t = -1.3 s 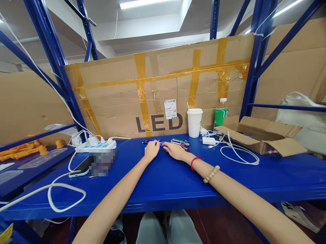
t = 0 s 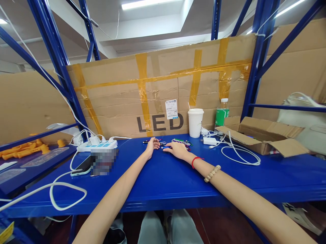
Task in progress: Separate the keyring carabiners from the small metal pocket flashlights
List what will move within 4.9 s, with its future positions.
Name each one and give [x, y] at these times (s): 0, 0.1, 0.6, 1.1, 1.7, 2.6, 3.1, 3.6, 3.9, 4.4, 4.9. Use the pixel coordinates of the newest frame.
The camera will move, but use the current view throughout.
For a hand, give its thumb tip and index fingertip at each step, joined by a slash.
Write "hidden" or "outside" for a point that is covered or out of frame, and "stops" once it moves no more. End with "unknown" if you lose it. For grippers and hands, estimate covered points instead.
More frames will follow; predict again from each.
black pocket flashlight: hidden hidden hidden hidden hidden [159, 145] [165, 149] stops
left hand: [155, 137]/[159, 141] [155, 137]/[159, 142] [157, 139]/[160, 142] [157, 139]/[160, 143] [158, 139]/[161, 143] [154, 146]/[156, 143] [159, 149]/[160, 149] [160, 147]/[162, 148] [161, 144]/[162, 147] [159, 142]/[159, 149] [158, 140]/[158, 148]
right hand: [162, 148]/[165, 148] [162, 148]/[165, 148] [162, 148]/[167, 150] [164, 148]/[166, 150] [163, 150]/[166, 150] [167, 149]/[171, 148] [172, 148]/[170, 146] [164, 150]/[164, 149] [166, 151]/[165, 149] [165, 151]/[164, 148] [166, 148]/[164, 147]

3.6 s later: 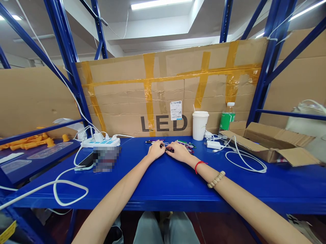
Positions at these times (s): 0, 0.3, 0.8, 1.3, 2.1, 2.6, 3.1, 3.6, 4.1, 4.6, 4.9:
left hand: [163, 147]/[165, 148] [164, 145]/[165, 147] [162, 142]/[162, 149] [161, 141]/[161, 148] [166, 142]/[164, 153] [165, 140]/[165, 150] [159, 137]/[162, 144] stops

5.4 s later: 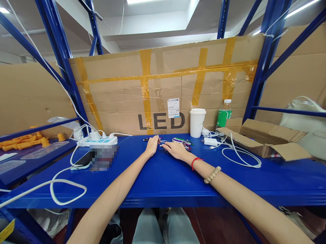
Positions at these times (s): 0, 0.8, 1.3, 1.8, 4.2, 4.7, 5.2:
left hand: [157, 136]/[160, 143] [152, 138]/[156, 139] [155, 142]/[157, 141] [156, 141]/[156, 142] unknown
right hand: [162, 145]/[164, 148] [162, 146]/[166, 147] [164, 149]/[169, 148] [169, 147]/[170, 145] [163, 143]/[164, 144] [162, 144]/[164, 145] [162, 144]/[165, 145]

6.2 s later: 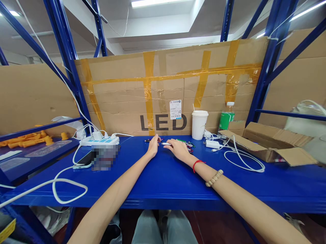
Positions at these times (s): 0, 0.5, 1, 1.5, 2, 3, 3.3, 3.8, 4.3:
left hand: [156, 134]/[161, 141] [157, 134]/[161, 141] [157, 134]/[161, 142] [157, 134]/[160, 142] [155, 141]/[156, 140] [150, 143]/[150, 142] [154, 143]/[154, 143] [161, 138]/[161, 140] [165, 144]/[165, 147]
right hand: [164, 146]/[167, 146] [164, 146]/[167, 147] [164, 146]/[167, 149] [164, 145]/[167, 149] [164, 150]/[167, 151] [170, 149]/[171, 147] [170, 148]/[170, 146] [167, 147]/[166, 141] [164, 154]/[166, 155]

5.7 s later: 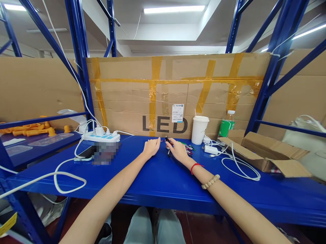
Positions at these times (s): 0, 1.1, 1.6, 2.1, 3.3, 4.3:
black pocket flashlight: [169, 142] [167, 148] [166, 148] [166, 148] [166, 145] [166, 149]
left hand: [160, 138]/[160, 147] [159, 135]/[166, 145] [159, 137]/[167, 146] [160, 137]/[166, 147] [161, 138]/[167, 146] [159, 137]/[165, 145]
right hand: [167, 142]/[166, 142] [162, 149]/[164, 149] [162, 150]/[165, 148] [163, 150]/[165, 147] [165, 147]/[166, 148] [161, 150]/[165, 149]

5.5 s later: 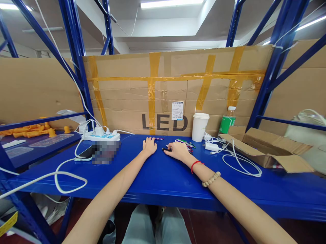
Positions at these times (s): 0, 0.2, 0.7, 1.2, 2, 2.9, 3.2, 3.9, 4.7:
purple pocket flashlight: [158, 139] [158, 139] [158, 139] [158, 139] [158, 139] [158, 139] [165, 143] [169, 143] hidden
left hand: [155, 142]/[156, 139] [155, 143]/[154, 140] [155, 142]/[154, 139] [155, 142]/[154, 138] [157, 142]/[154, 136] [156, 141]/[153, 139] [159, 142]/[155, 143] [168, 146]/[165, 142] [166, 149]/[165, 147]
right hand: [165, 150]/[169, 150] [166, 151]/[170, 151] [168, 149]/[169, 147] [170, 147]/[169, 146] [169, 147]/[167, 146] [169, 146]/[167, 145] [169, 146]/[167, 145] [169, 144]/[165, 138] [165, 143]/[161, 139]

